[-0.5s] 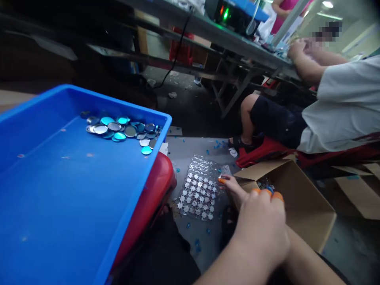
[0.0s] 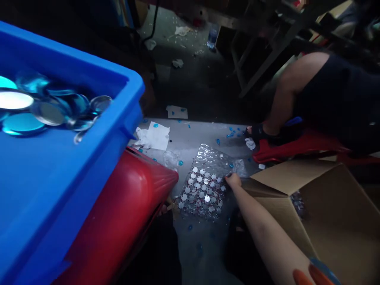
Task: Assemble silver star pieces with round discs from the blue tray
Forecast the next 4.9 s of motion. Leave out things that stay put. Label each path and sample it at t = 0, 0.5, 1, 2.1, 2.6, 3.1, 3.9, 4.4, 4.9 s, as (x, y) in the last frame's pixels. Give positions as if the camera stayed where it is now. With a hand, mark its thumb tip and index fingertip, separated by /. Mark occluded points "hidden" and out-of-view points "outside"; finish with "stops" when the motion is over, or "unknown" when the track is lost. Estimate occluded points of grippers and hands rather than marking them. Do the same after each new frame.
right hand: (227, 176)/(229, 175) (228, 169)/(231, 167) unknown

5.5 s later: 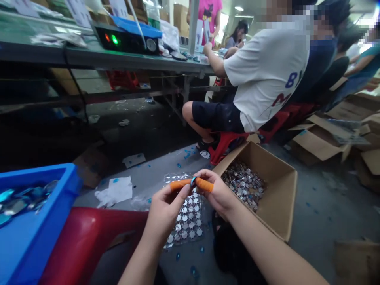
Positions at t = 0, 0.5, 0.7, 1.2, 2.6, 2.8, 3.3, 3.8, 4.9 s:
round metal disc: (194, 181) (195, 176) (194, 179) (189, 185) (194, 179) (200, 185) (200, 188) (200, 198) (204, 199)
left hand: (191, 186)/(192, 182) (196, 183)/(195, 179) (195, 183)/(195, 182) (190, 187)/(189, 189) (193, 182)/(194, 184) (192, 185)/(193, 183) (198, 191)/(197, 193) (199, 202)/(195, 210) (203, 202)/(199, 209)
right hand: (195, 181)/(197, 178) (198, 178)/(196, 176) (196, 180)/(195, 178) (191, 184)/(193, 182) (197, 181)/(196, 178) (199, 192)/(201, 185) (200, 194)/(200, 187) (204, 204)/(202, 196) (210, 209)/(203, 197)

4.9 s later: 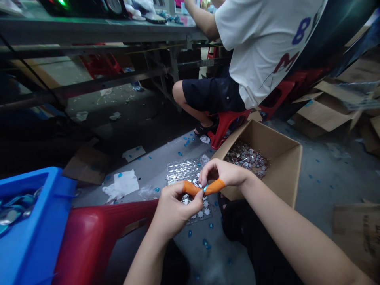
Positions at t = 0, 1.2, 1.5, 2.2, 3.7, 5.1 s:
round metal disc: (204, 188) (205, 188) (205, 187) (199, 185) (188, 167) (188, 164)
left hand: (204, 192)/(200, 199) (201, 191)/(200, 196) (202, 191)/(203, 193) (198, 188)/(197, 190) (188, 171)/(186, 171) (187, 172)/(188, 168)
right hand: (212, 199)/(204, 186) (210, 200)/(198, 182) (210, 198)/(198, 181) (202, 192)/(196, 177) (186, 176)/(191, 169) (191, 171)/(189, 172)

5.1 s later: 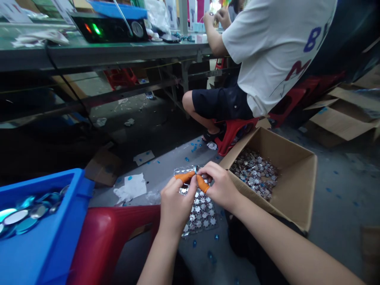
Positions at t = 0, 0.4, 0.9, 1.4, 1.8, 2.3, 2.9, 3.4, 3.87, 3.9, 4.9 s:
left hand: (195, 178)/(196, 174) (193, 180)/(193, 182) (195, 175)/(194, 177) (196, 178)/(195, 176) (194, 182)/(194, 182) (194, 182)/(195, 180) (195, 177)/(193, 178) (196, 176)/(193, 176) stops

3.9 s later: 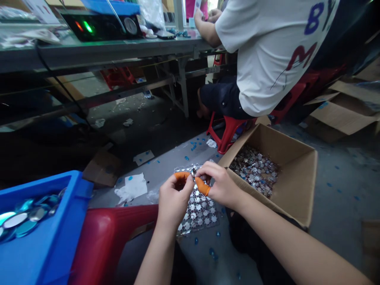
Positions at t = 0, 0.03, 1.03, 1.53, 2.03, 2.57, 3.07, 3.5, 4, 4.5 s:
round metal disc: (194, 174) (194, 174) (195, 172) (195, 172) (193, 171) (194, 175) (185, 177) (190, 173) (187, 180) (219, 151)
blue protective film scrap: hidden hidden hidden (193, 170) (191, 170) (191, 170) (191, 171) (191, 171) (178, 175) hidden
left hand: (195, 175)/(192, 177) (195, 175)/(192, 176) (192, 179)/(194, 175) (192, 176)/(191, 174) (187, 172)/(188, 171) (192, 175)/(187, 168) (182, 172)/(179, 173) (185, 176)/(185, 173) (178, 172)/(177, 176) (249, 264)/(238, 259)
right hand: (199, 183)/(197, 182) (199, 183)/(197, 182) (194, 178)/(197, 174) (195, 177)/(198, 175) (195, 179)/(200, 175) (203, 185)/(198, 182) (193, 187)/(187, 184) (188, 182)/(192, 179) (194, 187)/(190, 189) (217, 154)/(218, 155)

